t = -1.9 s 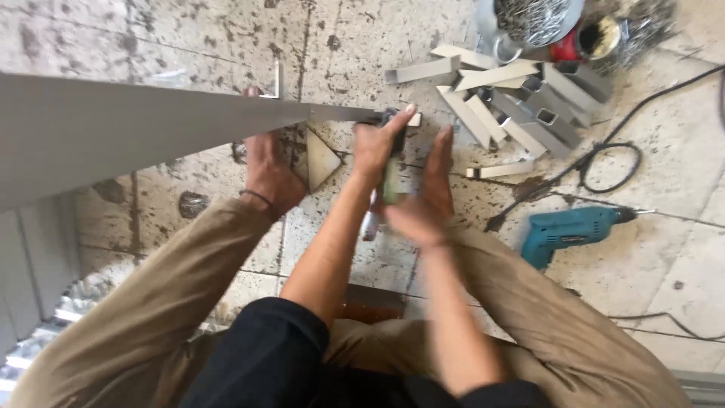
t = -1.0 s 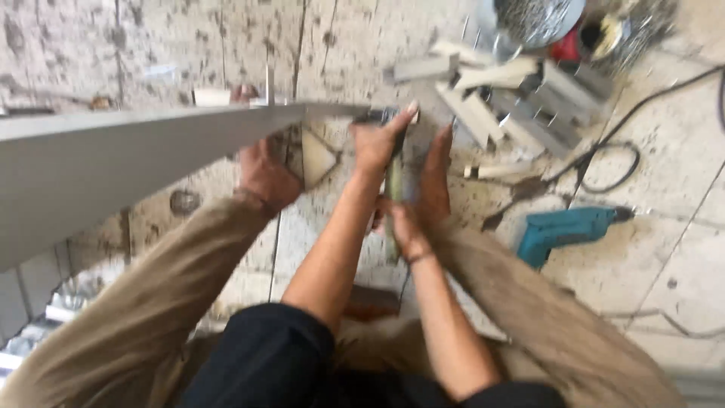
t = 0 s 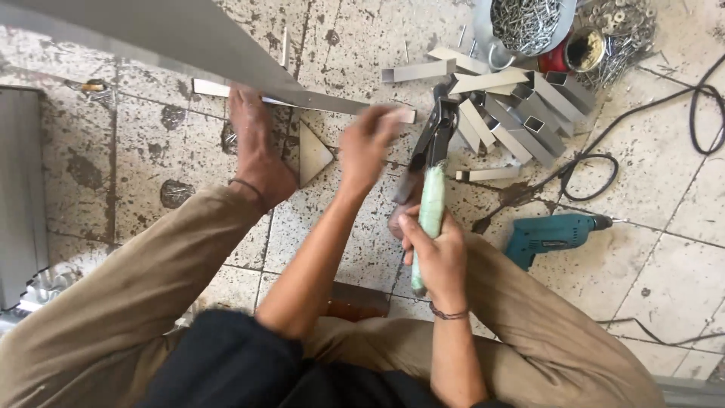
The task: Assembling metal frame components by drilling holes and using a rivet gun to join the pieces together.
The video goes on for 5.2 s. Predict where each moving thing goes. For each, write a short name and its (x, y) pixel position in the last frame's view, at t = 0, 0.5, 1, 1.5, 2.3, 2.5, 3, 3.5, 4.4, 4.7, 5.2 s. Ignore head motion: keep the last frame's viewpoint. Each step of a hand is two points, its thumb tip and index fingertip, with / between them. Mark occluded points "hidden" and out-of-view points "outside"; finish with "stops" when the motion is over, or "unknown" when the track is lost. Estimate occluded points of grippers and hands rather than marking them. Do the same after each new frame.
hand rivet gun with green handle: (431, 176) (340, 198) (318, 218) stops
braced T-shaped metal frame: (232, 57) (267, 55) (179, 136) (217, 158) (96, 60) (104, 59) (52, 41) (50, 36) (40, 22) (31, 23) (79, 18)
left hand: (397, 115)/(397, 107) (302, 62)/(282, 69) unknown
right hand: (402, 218)/(406, 216) (327, 242)/(346, 219) (278, 236)/(282, 136) (280, 214)/(302, 195) (158, 98)/(189, 90) (161, 93)/(195, 88) (125, 71)/(147, 58) (199, 88)/(202, 74) (327, 205)/(322, 194) (339, 199)/(334, 191) (362, 209)/(362, 190)

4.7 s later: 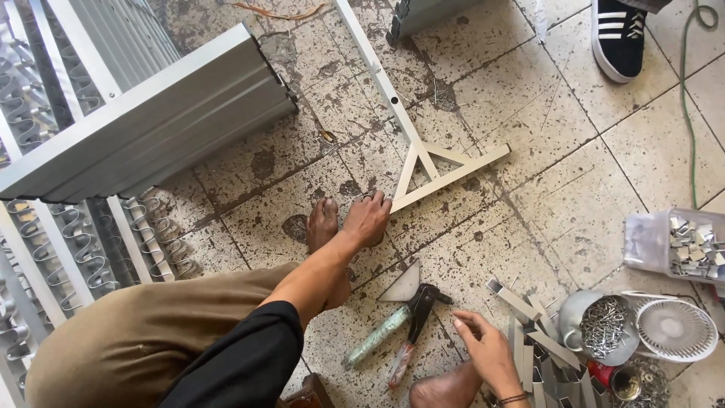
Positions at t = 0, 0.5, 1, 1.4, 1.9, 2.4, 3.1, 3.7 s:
hand rivet gun with green handle: (403, 321) (403, 321) (403, 321) (403, 321) (403, 321) (403, 321) (479, 363) outside
braced T-shaped metal frame: (395, 103) (416, 118) (458, 160) stops
triangular metal plate: (403, 284) (403, 284) (403, 284) (403, 284) (403, 284) (429, 267) (467, 301) (467, 301)
left hand: (381, 207)/(382, 203) (392, 200)/(396, 188) (359, 189)/(356, 162) (313, 278)/(323, 253) (416, 323)/(420, 293) (442, 302)/(452, 268) (490, 398)/(504, 332) outside
right hand: (457, 326)/(452, 315) (476, 349)/(476, 334) outside (463, 393)/(454, 387) outside (450, 387)/(450, 381) unknown

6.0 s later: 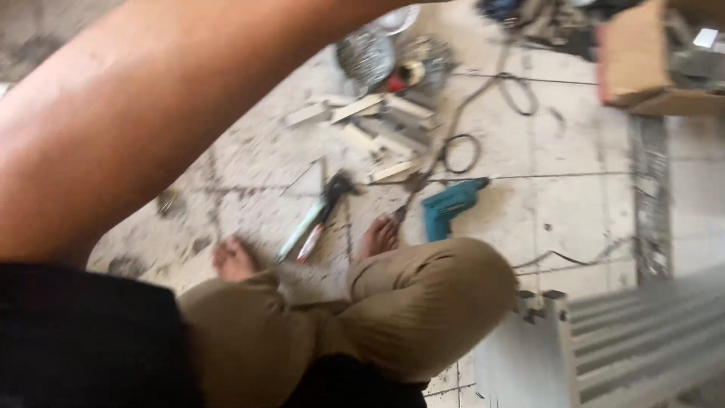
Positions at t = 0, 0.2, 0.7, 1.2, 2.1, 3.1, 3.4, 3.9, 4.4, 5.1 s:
hand rivet gun with green handle: (319, 213) (319, 213) (319, 213) (319, 213) (367, 223) hidden hidden (360, 235) stops
T-shaped metal frame without braces: hidden hidden (242, 115) (240, 114) (249, 119) (217, 130) (150, 146) (150, 146) (176, 243) (174, 243)
triangular metal plate: (308, 179) (308, 179) (308, 179) (308, 179) (308, 179) (280, 219) (263, 224) hidden hidden hidden
short angle-cut metal tube: (393, 171) (393, 171) (393, 171) (393, 171) (393, 171) (393, 171) (393, 171) (393, 171) (369, 187) (228, 188)

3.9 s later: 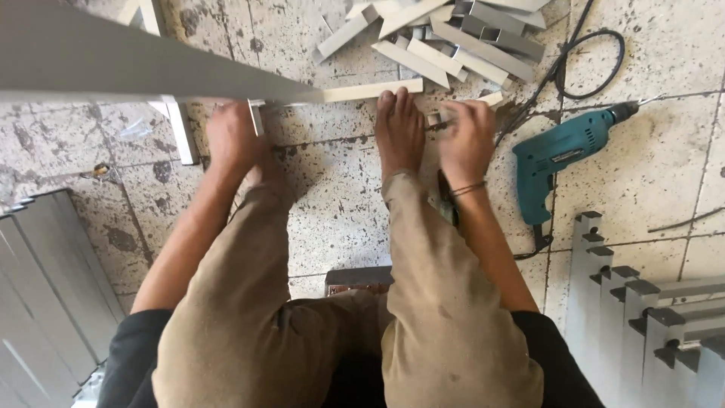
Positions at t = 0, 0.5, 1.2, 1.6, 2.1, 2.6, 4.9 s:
T-shaped metal frame without braces: (193, 74) (226, 192) (226, 191) (237, 55) (214, 114) (214, 118) (276, 21)
short angle-cut metal tube: (487, 102) (465, 106) (288, 113) (297, 62) (302, 81) (306, 82) (345, 93)
left hand: (258, 124)/(252, 120) (276, 104)/(273, 104) (282, 109)/(283, 94) (277, 105)/(282, 101) (295, 102)/(292, 94) (308, 103)/(298, 91) (318, 102)/(306, 83)
right hand: (457, 125)/(446, 107) (453, 114)/(467, 102) (295, 129)/(303, 102) (280, 92)/(287, 71) (274, 111)/(279, 81) (279, 110)/(286, 79) (423, 120)/(415, 114)

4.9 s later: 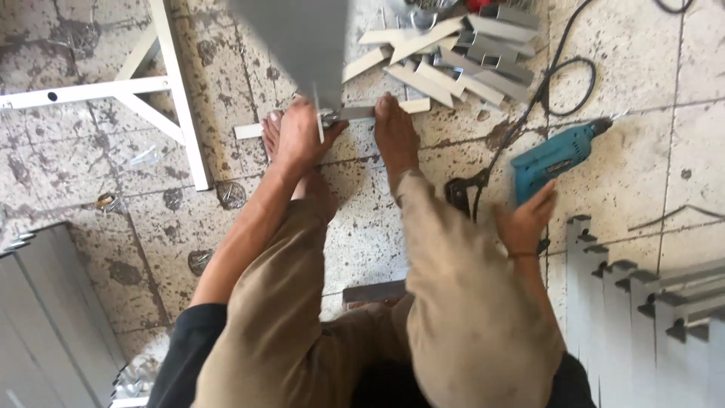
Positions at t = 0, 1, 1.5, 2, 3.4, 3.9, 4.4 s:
T-shaped metal frame without braces: (312, 51) (270, 153) (271, 161) (280, 155) (270, 158) (270, 156) (268, 139)
teal electric drill: (552, 159) (604, 175) (460, 149) (454, 133) (452, 124) (450, 109) (466, 94)
short angle-cut metal tube: (357, 113) (357, 105) (350, 103) (355, 93) (357, 103) stops
left hand: (341, 124)/(329, 106) (348, 113)/(338, 99) (344, 113)/(333, 102) (351, 106)/(342, 96) (351, 119)/(336, 104) (353, 115)/(337, 103) (353, 112)/(337, 102)
right hand: (437, 139)/(427, 133) (373, 111)/(375, 110) (483, 157)/(468, 110) (479, 139)/(462, 91) (471, 136)/(466, 85) (467, 124)/(463, 75) (488, 93)/(466, 60)

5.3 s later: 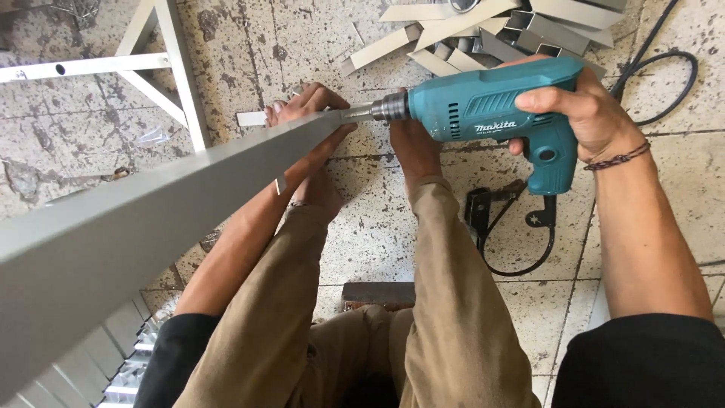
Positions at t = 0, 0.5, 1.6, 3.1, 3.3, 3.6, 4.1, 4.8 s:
T-shaped metal frame without braces: (258, 159) (252, 152) (249, 172) (244, 136) (244, 132) (245, 144) (246, 138) (247, 134)
teal electric drill: (496, 104) (492, 100) (582, 208) (513, 114) (496, 113) (485, 114) (469, 114) (644, 178)
left hand: (357, 123)/(340, 110) (357, 122)/(338, 110) (382, 112)/(381, 98) (380, 109)/(381, 106) (380, 108)/(381, 103) (383, 108)/(383, 103) (382, 108)/(384, 103) (380, 111)/(381, 111)
right hand: (529, 101)/(502, 73) (517, 109)/(486, 76) (599, 252)/(618, 198) (517, 128)/(522, 101) (499, 126)/(518, 110) unknown

